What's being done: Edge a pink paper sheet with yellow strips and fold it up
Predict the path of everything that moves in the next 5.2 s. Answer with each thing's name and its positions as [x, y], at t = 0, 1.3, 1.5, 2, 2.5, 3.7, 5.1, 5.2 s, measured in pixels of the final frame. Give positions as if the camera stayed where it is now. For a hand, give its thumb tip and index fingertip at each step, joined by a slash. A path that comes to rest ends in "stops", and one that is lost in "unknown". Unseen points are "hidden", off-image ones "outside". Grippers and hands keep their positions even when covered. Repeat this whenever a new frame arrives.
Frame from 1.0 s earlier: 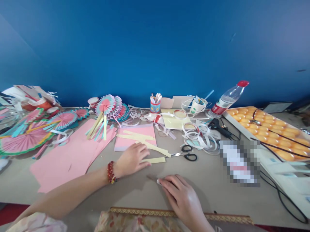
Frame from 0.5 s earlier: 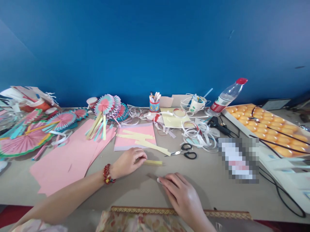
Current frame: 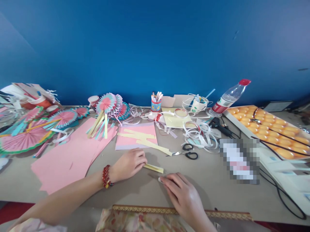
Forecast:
small craft knife: [158, 179] [166, 165] [165, 168] [165, 170] [166, 171] [164, 172] [160, 173] [158, 172]
folded yellow paper strip: [147, 166] [140, 163] stops
left hand: [144, 162]/[145, 165] [146, 166]/[148, 165] [147, 166]/[149, 165] [150, 192]/[159, 166] [149, 196]/[159, 166] [148, 196]/[158, 166] [142, 194]/[154, 165] unknown
right hand: [170, 184]/[160, 179] [176, 171]/[168, 166] [175, 172]/[166, 168] [174, 174]/[165, 172] [175, 176]/[165, 173] [172, 176]/[163, 173] [167, 177]/[159, 174] [166, 177]/[158, 173]

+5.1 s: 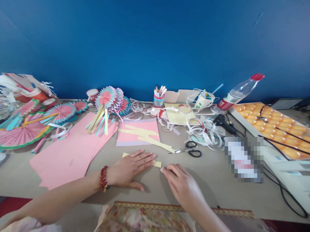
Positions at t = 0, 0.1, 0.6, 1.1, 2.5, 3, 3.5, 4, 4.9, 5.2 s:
small craft knife: [162, 170] [160, 170] [159, 170] [157, 169] [148, 166] [144, 165] [141, 165] [138, 164] [147, 161] [146, 160]
folded yellow paper strip: [142, 160] [142, 160] [142, 160] [144, 161] [139, 160] [137, 159] [134, 159] [137, 159] [145, 152] [145, 153]
right hand: [170, 175]/[161, 171] [169, 175]/[160, 171] [167, 175]/[159, 170] [164, 174]/[156, 171] [153, 171]/[147, 167] [149, 172]/[143, 166] [145, 171]/[141, 165] [144, 170]/[139, 165] [156, 165]/[147, 162] [154, 164]/[147, 164]

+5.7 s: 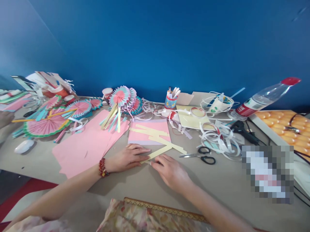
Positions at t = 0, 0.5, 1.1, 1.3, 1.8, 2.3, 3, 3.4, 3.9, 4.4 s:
small craft knife: [151, 163] [150, 164] [148, 164] [149, 165] [147, 167] [162, 170] [182, 153] [183, 153] [184, 153] [177, 157]
thin yellow paper strip: hidden hidden hidden hidden hidden hidden hidden [157, 149] [152, 138] [153, 139]
left hand: [141, 163]/[151, 158] [141, 163]/[151, 158] [137, 159]/[151, 158] [137, 159]/[151, 158] [137, 159]/[151, 159] [146, 162]/[145, 156] [146, 150]/[146, 153] [145, 147]/[147, 148] [155, 156]/[154, 152] [148, 154]/[150, 154]
right hand: [158, 167]/[154, 167] [160, 169]/[153, 168] [158, 169]/[152, 169] [159, 169]/[152, 169] [157, 172]/[150, 172] [175, 174]/[165, 172] [191, 160]/[183, 155] [191, 160]/[184, 154] [192, 159]/[185, 154] [186, 162]/[179, 158]

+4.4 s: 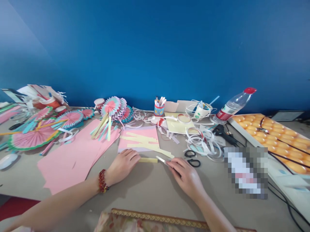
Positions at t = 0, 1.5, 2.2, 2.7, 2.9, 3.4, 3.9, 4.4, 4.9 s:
small craft knife: [165, 162] [163, 166] [162, 166] [161, 167] [161, 168] [160, 169] [157, 168] [155, 167] [150, 166]
left hand: [138, 160]/[139, 161] [146, 192]/[156, 163] unknown
right hand: [173, 166]/[166, 163] [171, 169]/[163, 167] [172, 170]/[163, 168] [169, 173]/[161, 169] [169, 173]/[161, 170] [168, 175]/[159, 170] [162, 173]/[156, 169] [161, 172]/[155, 169] [155, 171]/[150, 169]

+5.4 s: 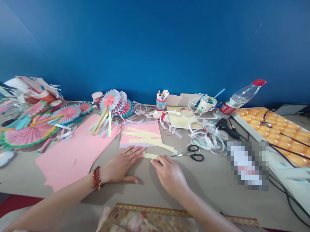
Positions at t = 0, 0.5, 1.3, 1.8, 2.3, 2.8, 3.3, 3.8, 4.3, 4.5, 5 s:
small craft knife: [152, 160] [149, 161] [152, 164] [147, 164] [145, 164] [143, 164] [140, 165] [168, 163] [177, 166] [178, 167] [165, 166]
folded yellow paper strip: [147, 155] [147, 155] [146, 158] [146, 159] [144, 159] [145, 159] [146, 159] [152, 160] stops
right hand: [158, 167]/[152, 163] [154, 166]/[150, 164] [159, 170]/[152, 166] [152, 171]/[147, 167] [153, 170]/[146, 165] [151, 170]/[145, 167] [149, 171]/[143, 169] [179, 170]/[170, 167] [188, 172]/[180, 168] [187, 174]/[179, 169] [174, 173]/[166, 168]

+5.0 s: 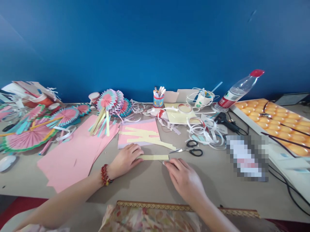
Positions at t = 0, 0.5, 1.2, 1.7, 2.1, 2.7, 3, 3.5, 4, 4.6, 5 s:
small craft knife: [164, 162] [147, 161] [142, 163] [143, 160] [136, 163] [134, 165] [133, 165] [131, 166] stops
folded yellow paper strip: [151, 157] [145, 156] [141, 156] [140, 156] [141, 155] [140, 155] stops
left hand: [143, 158]/[143, 156] [141, 156]/[142, 155] [128, 162]/[130, 160] [128, 163]/[132, 158] [128, 162]/[132, 160] [123, 164]/[131, 159] [122, 165]/[131, 161] [121, 163]/[132, 161] [120, 162]/[131, 161] [121, 163]/[132, 161] [123, 166]/[131, 162]
right hand: [172, 169]/[164, 164] [155, 167]/[148, 163] [150, 169]/[144, 164] [151, 166]/[144, 161] [144, 169]/[139, 167] [142, 169]/[136, 167] [141, 168]/[135, 166] [140, 169]/[134, 168] [140, 170]/[133, 169] stops

